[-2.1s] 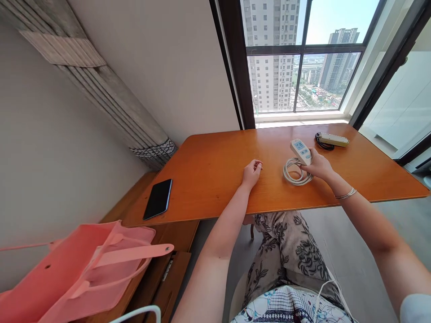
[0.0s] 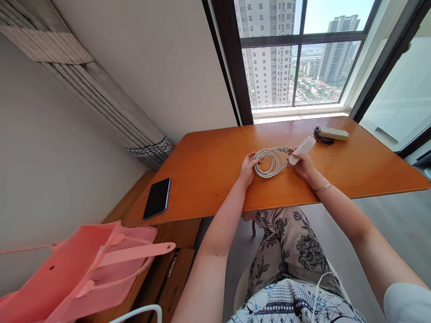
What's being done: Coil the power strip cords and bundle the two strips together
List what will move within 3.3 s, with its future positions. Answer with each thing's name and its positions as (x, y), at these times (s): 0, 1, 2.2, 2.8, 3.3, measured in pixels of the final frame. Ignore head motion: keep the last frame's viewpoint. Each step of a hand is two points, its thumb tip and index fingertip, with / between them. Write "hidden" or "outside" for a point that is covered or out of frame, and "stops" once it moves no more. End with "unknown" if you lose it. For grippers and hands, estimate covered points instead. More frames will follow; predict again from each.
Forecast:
left hand: (259, 159)/(255, 154) (257, 158)/(259, 153) (261, 157)/(256, 165) (250, 153)/(252, 158) (253, 160)/(253, 153)
right hand: (292, 154)/(294, 150) (282, 162)/(286, 155) (283, 161)/(288, 154) (285, 156)/(292, 150) (286, 155)/(292, 151)

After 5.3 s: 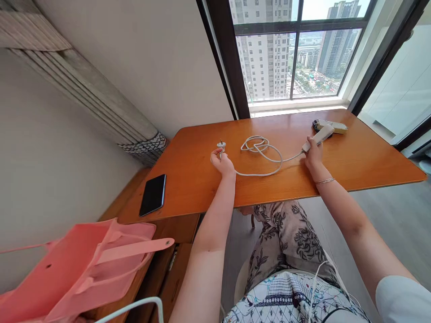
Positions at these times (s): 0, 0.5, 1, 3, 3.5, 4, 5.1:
white power strip with white cord: (319, 137) (407, 139) (395, 143) (398, 147) (401, 144) (395, 143) (390, 149)
beige power strip with black cord: (334, 127) (334, 127) (334, 127) (334, 127) (334, 127) (334, 127) (323, 134)
right hand: (309, 135)/(313, 139) (392, 134)/(391, 137) (384, 140)/(383, 143) (383, 145)/(388, 146) (381, 145)/(397, 147) (371, 142)/(385, 138) (306, 132)/(308, 140)

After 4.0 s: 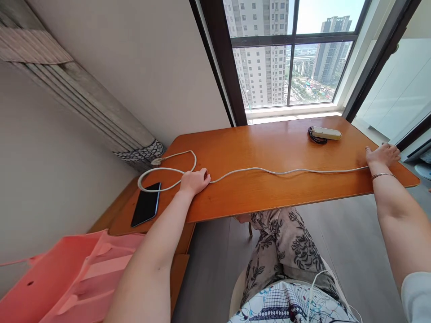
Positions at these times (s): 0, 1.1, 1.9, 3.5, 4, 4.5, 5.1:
beige power strip with black cord: (326, 134) (319, 140) (292, 152) (362, 114) (405, 147) (392, 164) (389, 169)
left hand: (209, 175)/(206, 177) (230, 164)/(230, 158) (275, 167)/(273, 159) (213, 143)/(215, 147) (139, 140)/(145, 138) (172, 160)/(170, 161) (174, 162)/(173, 162)
right hand: (366, 148)/(378, 144) (301, 139)/(304, 146) (296, 158)/(294, 143) (350, 129)/(370, 116) unknown

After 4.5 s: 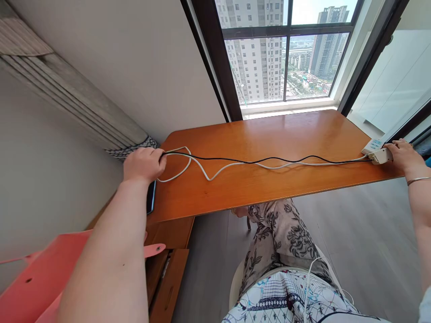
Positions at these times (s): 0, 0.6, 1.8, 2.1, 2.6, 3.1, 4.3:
white power strip with white cord: (372, 147) (372, 147) (360, 147) (325, 155) (299, 157) (294, 152) (262, 158)
beige power strip with black cord: (382, 156) (379, 161) (383, 160) (331, 165) (310, 167) (305, 168) (258, 180)

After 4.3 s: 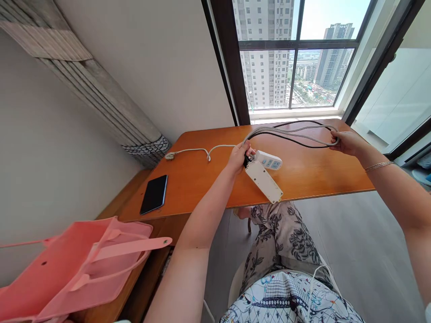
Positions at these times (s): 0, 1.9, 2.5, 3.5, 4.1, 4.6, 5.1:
white power strip with white cord: (268, 161) (282, 151) hidden hidden hidden hidden hidden
beige power strip with black cord: (264, 181) (285, 180) (290, 183) (295, 187) stops
left hand: (251, 136)/(247, 152) (274, 140)/(275, 147) (284, 152)/(277, 146) (282, 152)/(276, 143) (282, 148)/(276, 135) (277, 151)/(278, 137) (281, 151)/(278, 140)
right hand: (329, 131)/(332, 135) (244, 148)/(259, 151) (264, 133)/(271, 144) (284, 168)/(285, 165) (283, 156)/(278, 139) (285, 158)/(283, 137) (283, 157)/(283, 135)

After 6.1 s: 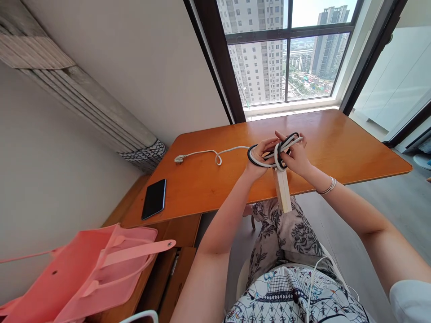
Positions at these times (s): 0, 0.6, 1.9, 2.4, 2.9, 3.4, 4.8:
beige power strip with black cord: (283, 189) (293, 187) (290, 194) (294, 187) (296, 186) (300, 178) (284, 169)
left hand: (282, 160)/(278, 141) (279, 161)/(277, 157) (282, 136)/(287, 129) (283, 127)/(294, 127) (289, 133)/(285, 139) (298, 151)/(291, 117) (258, 155)/(251, 138)
right hand: (282, 150)/(274, 131) (285, 146)/(277, 142) (286, 146)/(284, 151) (285, 140)/(285, 140) (286, 136)/(285, 131) (289, 130)/(286, 118) (289, 97)/(290, 89)

